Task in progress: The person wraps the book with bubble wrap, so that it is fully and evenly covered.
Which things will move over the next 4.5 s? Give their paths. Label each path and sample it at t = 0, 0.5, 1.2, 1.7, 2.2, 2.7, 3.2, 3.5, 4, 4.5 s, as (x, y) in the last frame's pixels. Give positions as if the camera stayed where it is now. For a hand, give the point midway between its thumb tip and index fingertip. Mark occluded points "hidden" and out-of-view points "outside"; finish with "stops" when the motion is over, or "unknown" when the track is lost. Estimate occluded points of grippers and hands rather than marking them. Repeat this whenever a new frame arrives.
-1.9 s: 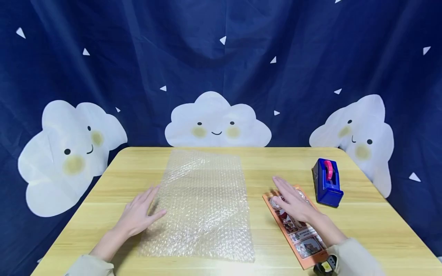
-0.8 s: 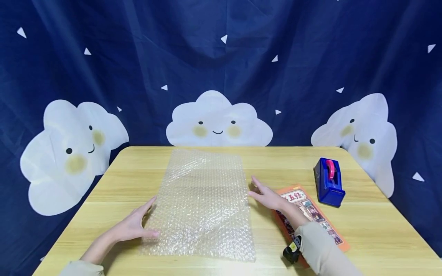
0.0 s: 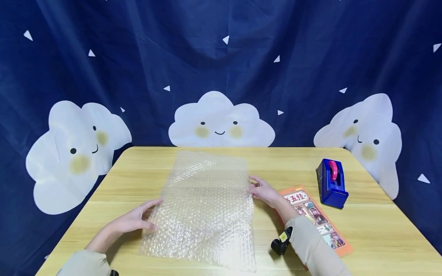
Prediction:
left hand: (157, 214) (156, 217) (151, 226) (154, 220) (156, 218) (158, 215) (161, 212) (162, 210) stops
right hand: (247, 184) (239, 188) (241, 188) (243, 188) (246, 191) (249, 194) (253, 195) (254, 195) (255, 197) (256, 200)

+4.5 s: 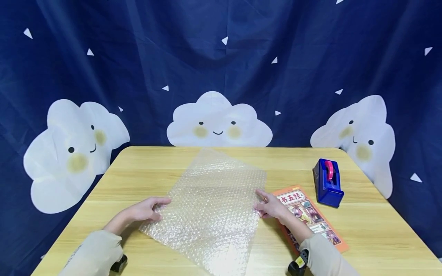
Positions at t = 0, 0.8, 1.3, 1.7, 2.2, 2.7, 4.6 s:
left hand: (164, 211) (165, 212) (166, 204) (188, 199) (216, 201) (236, 204) (291, 237)
right hand: (254, 199) (254, 198) (258, 199) (260, 200) (270, 205) (290, 210) unknown

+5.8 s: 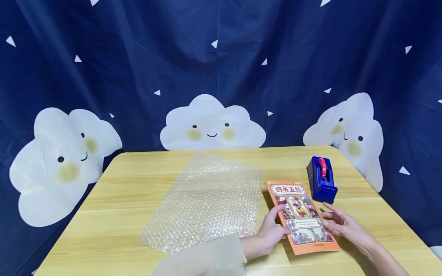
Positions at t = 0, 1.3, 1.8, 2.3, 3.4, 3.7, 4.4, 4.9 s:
orange illustrated book: (300, 215) (273, 205) (256, 196) (240, 193) (216, 197) (214, 198) stops
left hand: (289, 219) (254, 203) (236, 195) (221, 192) (198, 198) (197, 200) (198, 203) (198, 204)
right hand: (322, 213) (288, 203) (271, 194) (256, 190) (229, 192) stops

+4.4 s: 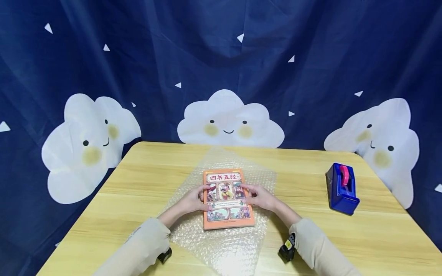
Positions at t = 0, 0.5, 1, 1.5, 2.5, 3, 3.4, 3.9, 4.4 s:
left hand: (210, 198) (210, 199) (210, 200) (210, 200) (208, 207) (208, 221) (208, 209) (209, 204) (209, 204)
right hand: (240, 193) (240, 193) (240, 194) (241, 195) (241, 201) (247, 222) (252, 231) (253, 240) (251, 246)

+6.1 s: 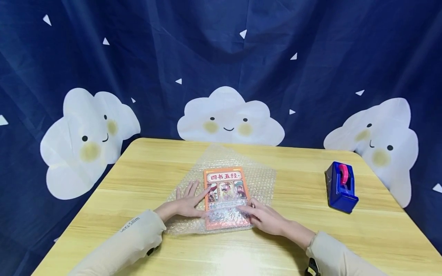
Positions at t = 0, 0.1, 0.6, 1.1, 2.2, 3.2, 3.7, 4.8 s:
right hand: (242, 213) (241, 213) (241, 213) (240, 211) (243, 156) (240, 174) (236, 183) (226, 196)

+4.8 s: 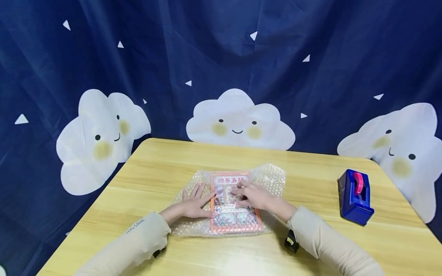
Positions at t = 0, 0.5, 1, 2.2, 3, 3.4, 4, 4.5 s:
left hand: (215, 203) (215, 203) (223, 203) (233, 208) stops
right hand: (232, 200) (234, 202) (234, 202) (262, 189) (268, 188) (250, 188) (241, 195) (240, 197)

